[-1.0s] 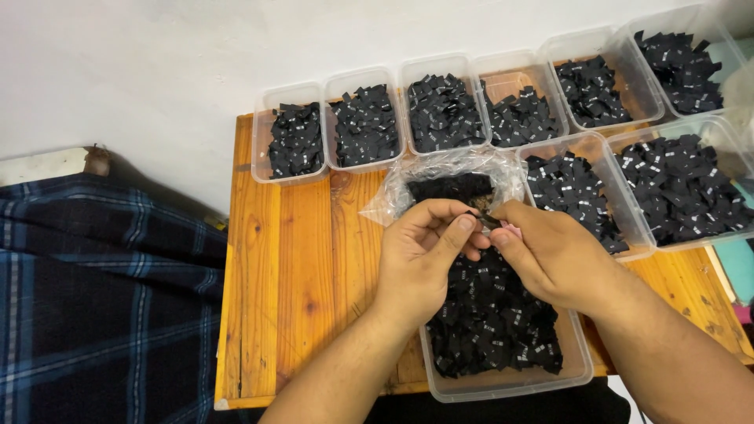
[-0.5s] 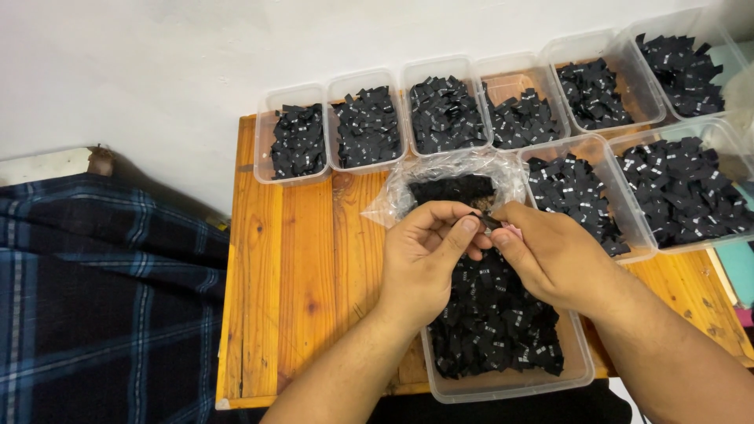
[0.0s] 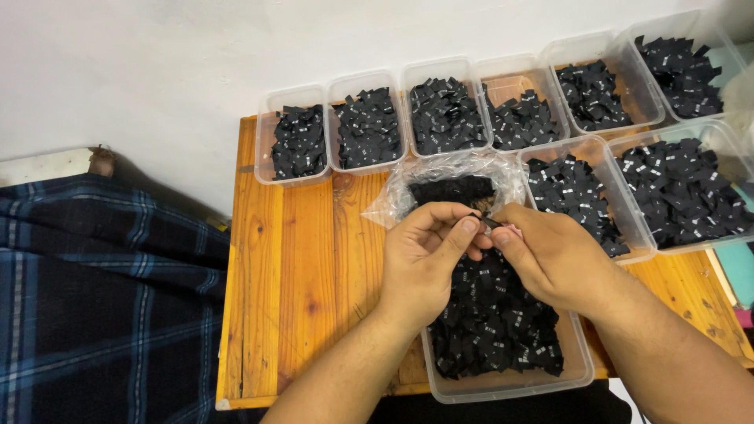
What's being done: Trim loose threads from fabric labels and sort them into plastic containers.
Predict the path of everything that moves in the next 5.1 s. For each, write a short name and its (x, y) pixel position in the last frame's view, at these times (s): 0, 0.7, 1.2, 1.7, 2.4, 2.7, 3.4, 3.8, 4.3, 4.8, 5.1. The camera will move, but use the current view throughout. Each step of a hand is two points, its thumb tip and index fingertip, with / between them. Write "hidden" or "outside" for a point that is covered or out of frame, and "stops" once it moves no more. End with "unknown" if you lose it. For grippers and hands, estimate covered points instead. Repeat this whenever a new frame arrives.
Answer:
pink-handled thread snips: (502, 226) (504, 227) (505, 231) (505, 231) (540, 202) (551, 201) (556, 196) (558, 197) (557, 198) (557, 200) (551, 237)
small black fabric label: (484, 220) (488, 223) (488, 225) (485, 227) (450, 205) (423, 188) hidden hidden hidden hidden hidden
small black fabric label: hidden hidden hidden hidden hidden hidden hidden hidden hidden (460, 261) (496, 246)
left hand: (473, 221)/(476, 214) (480, 228)/(482, 221) (479, 231)/(482, 223) (478, 230)/(480, 226) (426, 211)/(453, 195) (412, 203)/(423, 174) (363, 165)/(359, 156) (366, 168)/(360, 146) (462, 260)/(471, 262) (471, 264)/(475, 264) (479, 245)/(484, 243)
right hand: (500, 230)/(495, 235) (500, 231)/(492, 230) (492, 231)/(490, 238) (495, 231)/(500, 247) (542, 203)/(538, 223) (554, 199)/(542, 217) (563, 195)/(547, 213) (563, 196)/(546, 213) (561, 198)/(543, 211) (558, 200)/(540, 207) (515, 257)/(514, 225)

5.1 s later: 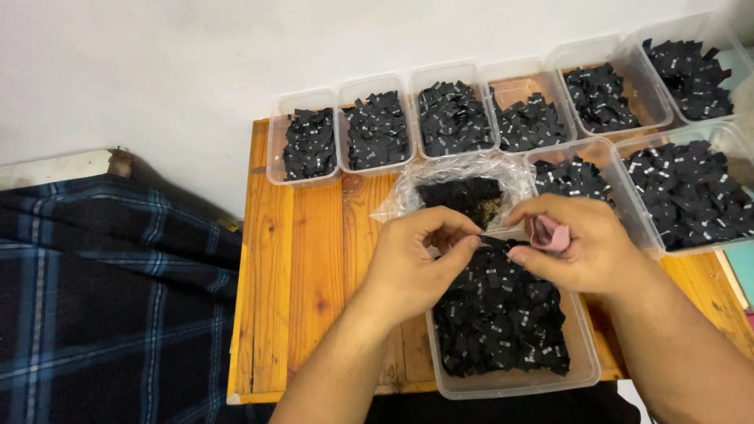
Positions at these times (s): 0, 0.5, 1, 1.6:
pink-handled thread snips: (547, 233) (539, 242) (525, 256) (541, 239)
left hand: (475, 240)/(480, 238) (495, 258)/(498, 226) (488, 239)/(491, 221) (490, 250)/(487, 211)
right hand: (511, 253)/(511, 222) (505, 247)/(509, 248) (490, 258)/(509, 264) (503, 245)/(505, 241)

